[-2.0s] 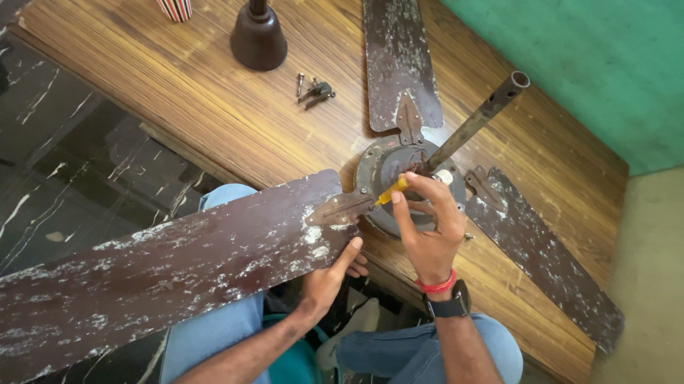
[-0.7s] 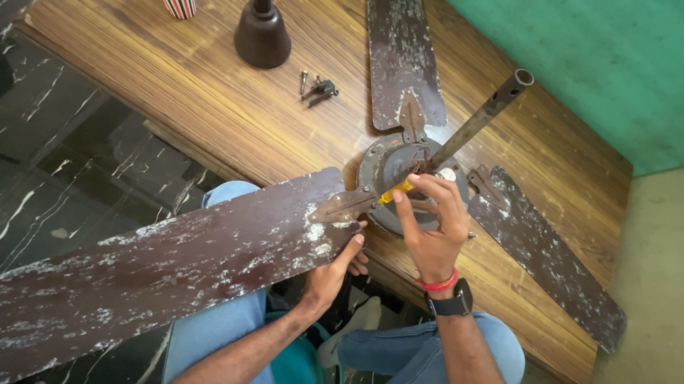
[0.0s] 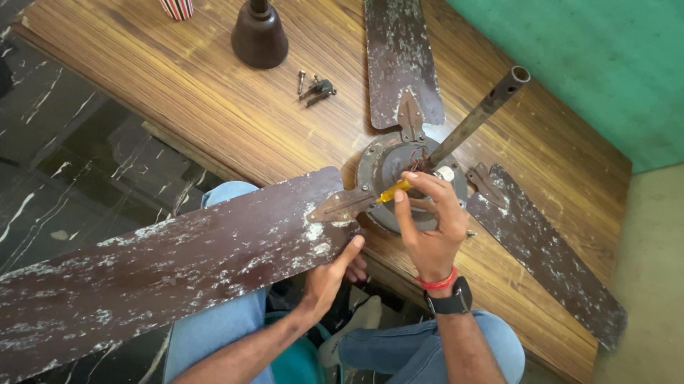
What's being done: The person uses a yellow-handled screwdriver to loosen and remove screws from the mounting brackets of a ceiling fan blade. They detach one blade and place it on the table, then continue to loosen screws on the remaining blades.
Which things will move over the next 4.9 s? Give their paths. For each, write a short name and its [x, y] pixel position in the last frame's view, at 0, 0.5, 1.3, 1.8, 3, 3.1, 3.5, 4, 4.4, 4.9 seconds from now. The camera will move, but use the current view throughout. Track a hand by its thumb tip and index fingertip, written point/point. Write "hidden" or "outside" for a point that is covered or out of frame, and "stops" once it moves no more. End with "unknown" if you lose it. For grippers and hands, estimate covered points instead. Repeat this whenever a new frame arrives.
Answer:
yellow-handled screwdriver: [394, 190] [399, 189] [399, 189] [399, 189] [399, 190] [399, 189] [401, 189] [403, 188] [405, 190] [412, 191]
worn brown fan blade: [171, 270] [174, 268] [176, 269] [175, 270] [174, 270] [174, 271] [175, 270] [177, 266] [173, 265] [165, 257]
left hand: [359, 241]/[362, 245] [372, 245]/[368, 223] [374, 218]/[356, 190] [373, 217]/[356, 189] [375, 217]/[356, 188] [375, 218]/[355, 188] [377, 222]/[359, 182] [328, 262]/[331, 256] [317, 247]/[303, 229] [321, 246]/[311, 231]
right hand: [400, 192]/[413, 175] [398, 192]/[413, 172] [398, 192]/[414, 174] [397, 194]/[413, 174] [401, 192]/[416, 171] [401, 193]/[413, 174] [404, 191]/[416, 172] [401, 192]/[416, 172] [405, 193]/[422, 173] [417, 192]/[442, 172]

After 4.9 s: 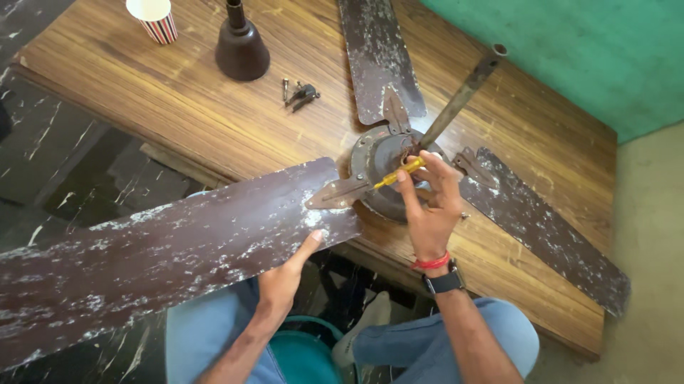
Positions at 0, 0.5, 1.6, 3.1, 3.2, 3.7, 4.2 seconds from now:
worn brown fan blade: [171, 254] [171, 248] [186, 243] [166, 261] [169, 259] [175, 257] [177, 256]
left hand: [318, 236]/[308, 224] [332, 260]/[317, 217] [334, 275]/[322, 217] [322, 244]/[311, 217] stops
right hand: [402, 175]/[423, 153] [389, 170]/[407, 146] [396, 171]/[412, 149] [391, 174]/[402, 151] stops

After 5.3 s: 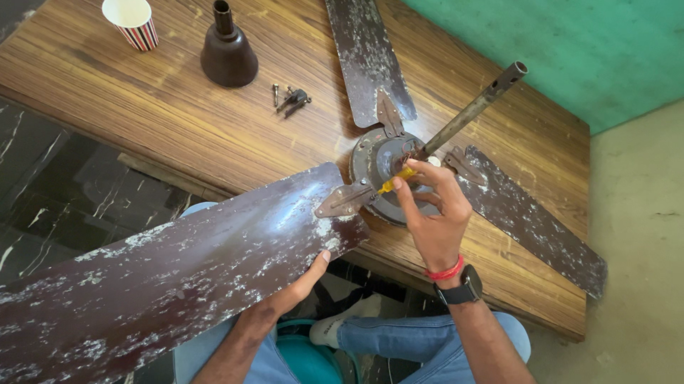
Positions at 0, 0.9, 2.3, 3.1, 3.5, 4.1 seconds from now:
worn brown fan blade: [182, 282] [182, 282] [184, 281] [181, 279] [181, 278] [199, 278]

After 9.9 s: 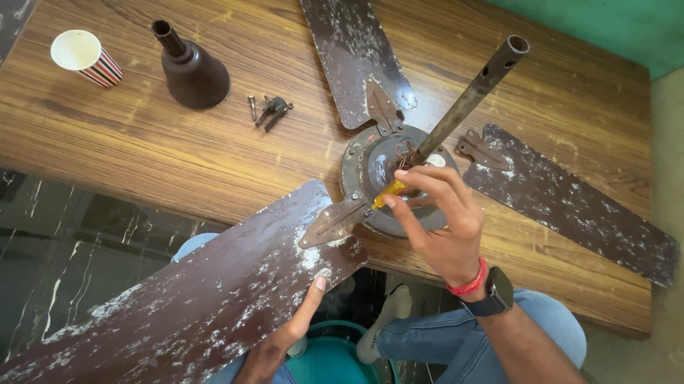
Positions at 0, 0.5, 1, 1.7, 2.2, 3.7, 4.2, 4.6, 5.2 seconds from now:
yellow-handled screwdriver: [389, 193] [389, 193] [389, 193] [389, 194] [389, 196] [392, 195] [392, 196] [394, 194] [428, 195]
right hand: [392, 195]/[401, 170] [391, 197]/[400, 172] [393, 195]/[402, 170] [391, 199]/[401, 173] [389, 202]/[400, 175] [392, 197]/[403, 172] [392, 199]/[404, 174] [400, 197]/[407, 167] [430, 195]/[412, 190]

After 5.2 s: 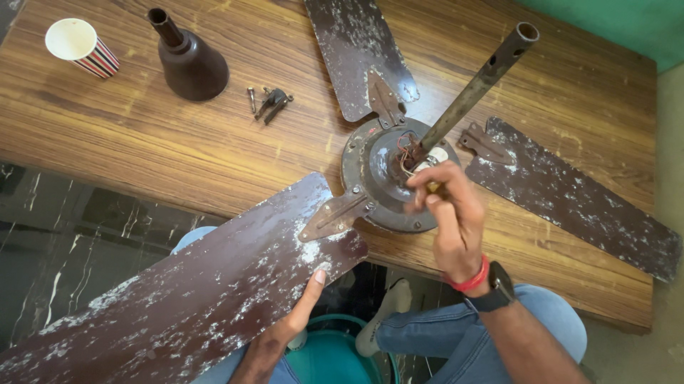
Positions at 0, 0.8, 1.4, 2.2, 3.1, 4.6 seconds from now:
yellow-handled screwdriver: [430, 189] [396, 205] [475, 191] [509, 191] [522, 213] hidden
worn brown fan blade: [206, 302] [207, 303] [197, 292] [137, 261] [193, 185] [215, 170]
ceiling fan motor with downrod: [402, 175] [402, 175] [402, 175] [430, 201] [432, 188] [437, 157]
small bracket screw: [369, 207] [368, 205] [435, 193] [487, 189] hidden [461, 213]
left hand: [321, 275]/[311, 258] [320, 275]/[310, 256] [316, 271]/[309, 252] [299, 260]/[286, 239] [288, 206]/[287, 203] [316, 219]/[311, 241]
right hand: [432, 190]/[413, 184] [369, 209]/[370, 198] [444, 202]/[440, 191] [487, 194]/[489, 185] [494, 206]/[504, 177] [498, 162]/[493, 161]

